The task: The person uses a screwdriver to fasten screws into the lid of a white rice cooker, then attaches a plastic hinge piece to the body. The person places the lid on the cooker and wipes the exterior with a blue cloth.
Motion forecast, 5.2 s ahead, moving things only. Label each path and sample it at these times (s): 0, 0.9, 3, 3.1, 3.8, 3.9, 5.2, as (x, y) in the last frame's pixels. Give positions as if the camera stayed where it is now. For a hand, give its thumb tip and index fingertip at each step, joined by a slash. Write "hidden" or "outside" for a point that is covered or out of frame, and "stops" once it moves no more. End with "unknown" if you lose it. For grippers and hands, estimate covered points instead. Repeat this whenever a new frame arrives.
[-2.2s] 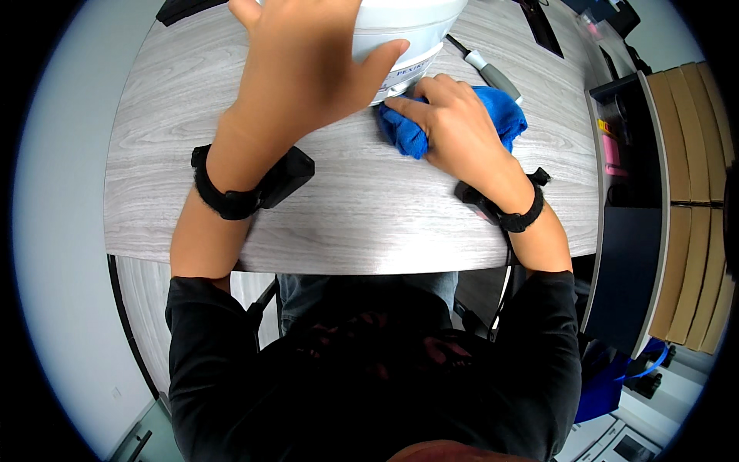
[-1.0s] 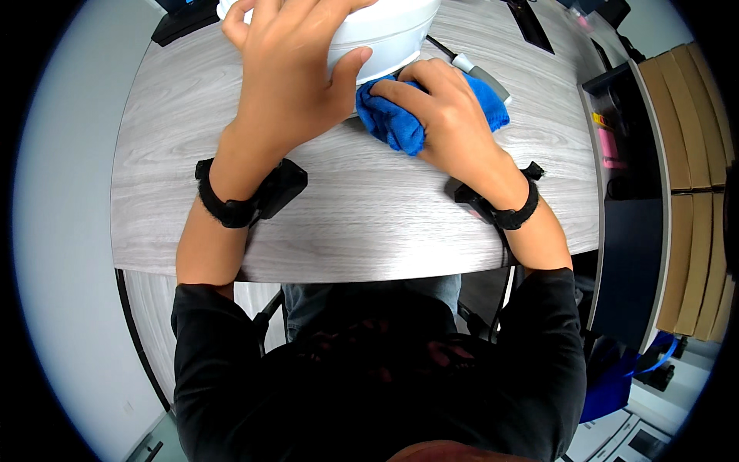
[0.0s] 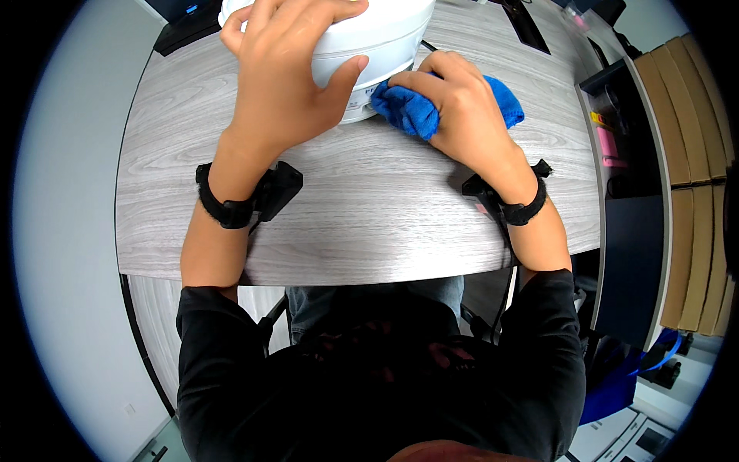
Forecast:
white rice cooker: (339, 38) (345, 32) (349, 29) (349, 29) (338, 31) (341, 27) (347, 18)
blue cloth: (432, 106) (451, 107) (423, 120) (423, 120) (439, 101) (436, 102) (416, 109)
left hand: (350, 55)/(369, 6) (353, 47)/(365, 2) (362, 42)/outside (361, 43)/outside (351, 49)/(366, 6) (354, 48)/(367, 4) (370, 38)/outside
right hand: (414, 105)/(393, 84) (429, 107)/(405, 85) (402, 121)/(377, 106) (403, 121)/(378, 106) (434, 101)/(410, 70) (428, 103)/(404, 73) (403, 117)/(374, 89)

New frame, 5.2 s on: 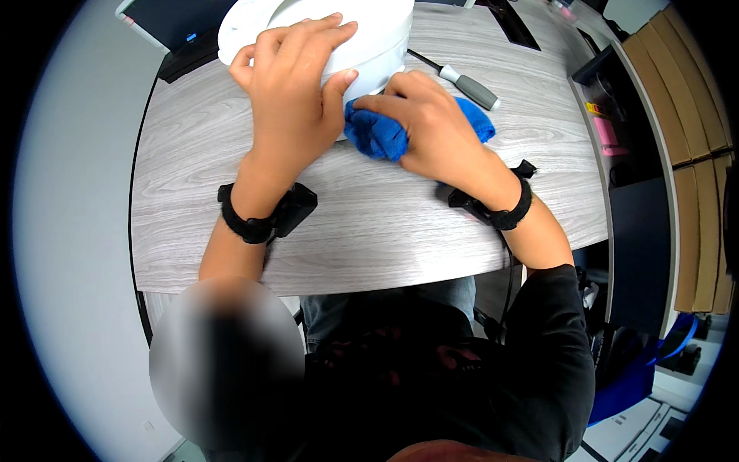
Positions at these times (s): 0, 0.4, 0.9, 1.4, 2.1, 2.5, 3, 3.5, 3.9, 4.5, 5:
white rice cooker: (324, 53) (315, 52) (309, 65) (314, 62) (311, 60) (303, 70) (302, 65) (310, 64) (308, 64) (309, 65) (318, 60)
blue cloth: (402, 126) (409, 131) (435, 103) (430, 113) (433, 119) (436, 94) (427, 92) (442, 70) (429, 98) (423, 42) (434, 18)
left hand: (348, 68)/(352, 29) (354, 76)/(358, 32) (325, 79)/(319, 53) (311, 67)/(302, 58) (335, 89)/(330, 59) (262, 65)/(258, 71) (348, 90)/(327, 63) (304, 68)/(288, 97) (292, 67)/(275, 96) (369, 120)/(308, 32) (358, 122)/(315, 32)
right hand: (392, 134)/(360, 112) (392, 140)/(359, 119) (425, 103)/(398, 76) (418, 116)/(389, 92) (422, 123)/(399, 97) (429, 105)/(413, 59) (413, 102)/(398, 62) (429, 91)/(428, 26) (421, 106)/(405, 63) (391, 60)/(356, 41) (393, 44)/(347, 26)

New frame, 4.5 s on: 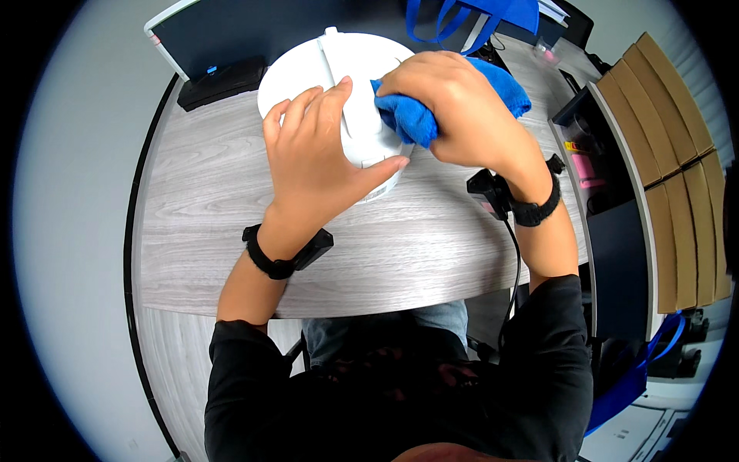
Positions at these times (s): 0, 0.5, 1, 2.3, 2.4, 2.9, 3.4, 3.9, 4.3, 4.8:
white rice cooker: (346, 111) (354, 108) (361, 106) (356, 111) (357, 111) (357, 111) (356, 114) (355, 116) (363, 112) (368, 123)
blue cloth: (441, 103) (449, 83) (432, 47) (443, 117) (439, 106) (415, 36) (435, 87) (444, 129) (471, 136) (487, 147)
left hand: (389, 162)/(351, 84) (380, 163)/(356, 84) (387, 163)/(358, 86) (393, 161)/(347, 66) (390, 161)/(339, 64) (391, 161)/(338, 58) (396, 160)/(336, 55) (349, 165)/(333, 62) (332, 154)/(325, 103) (401, 180)/(381, 133)
right hand: (414, 115)/(392, 98) (413, 100)/(383, 83) (404, 45)/(369, 26) (402, 134)/(379, 119) (398, 123)/(374, 108) (383, 39)/(356, 23) (395, 109)/(366, 103) (396, 175)/(377, 168) (435, 157)/(418, 145) (455, 147)/(436, 128)

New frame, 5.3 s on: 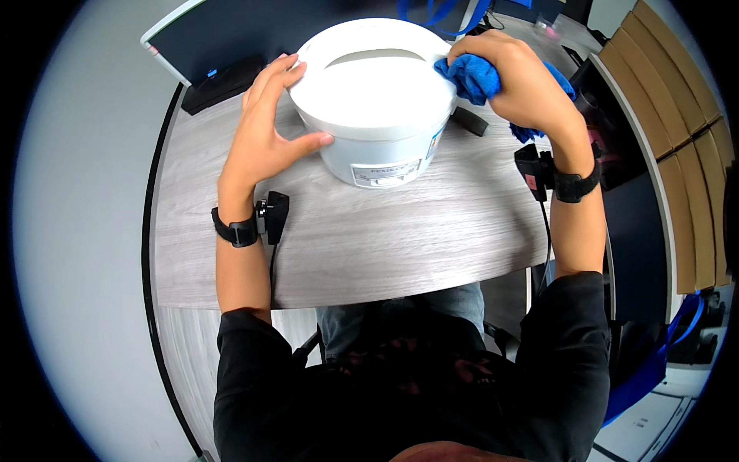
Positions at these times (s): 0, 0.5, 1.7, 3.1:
white rice cooker: (375, 99) (394, 105) (391, 111) (374, 109)
blue cloth: (497, 87) (507, 58) (463, 133) (467, 103)
left hand: (329, 147)/(309, 79) (409, 168)/(347, 79) (390, 169)/(381, 89) (322, 142)/(309, 74)
right hand: (476, 73)/(450, 57) (473, 62)/(447, 37) (431, 149)/(400, 116) (451, 100)/(467, 58)

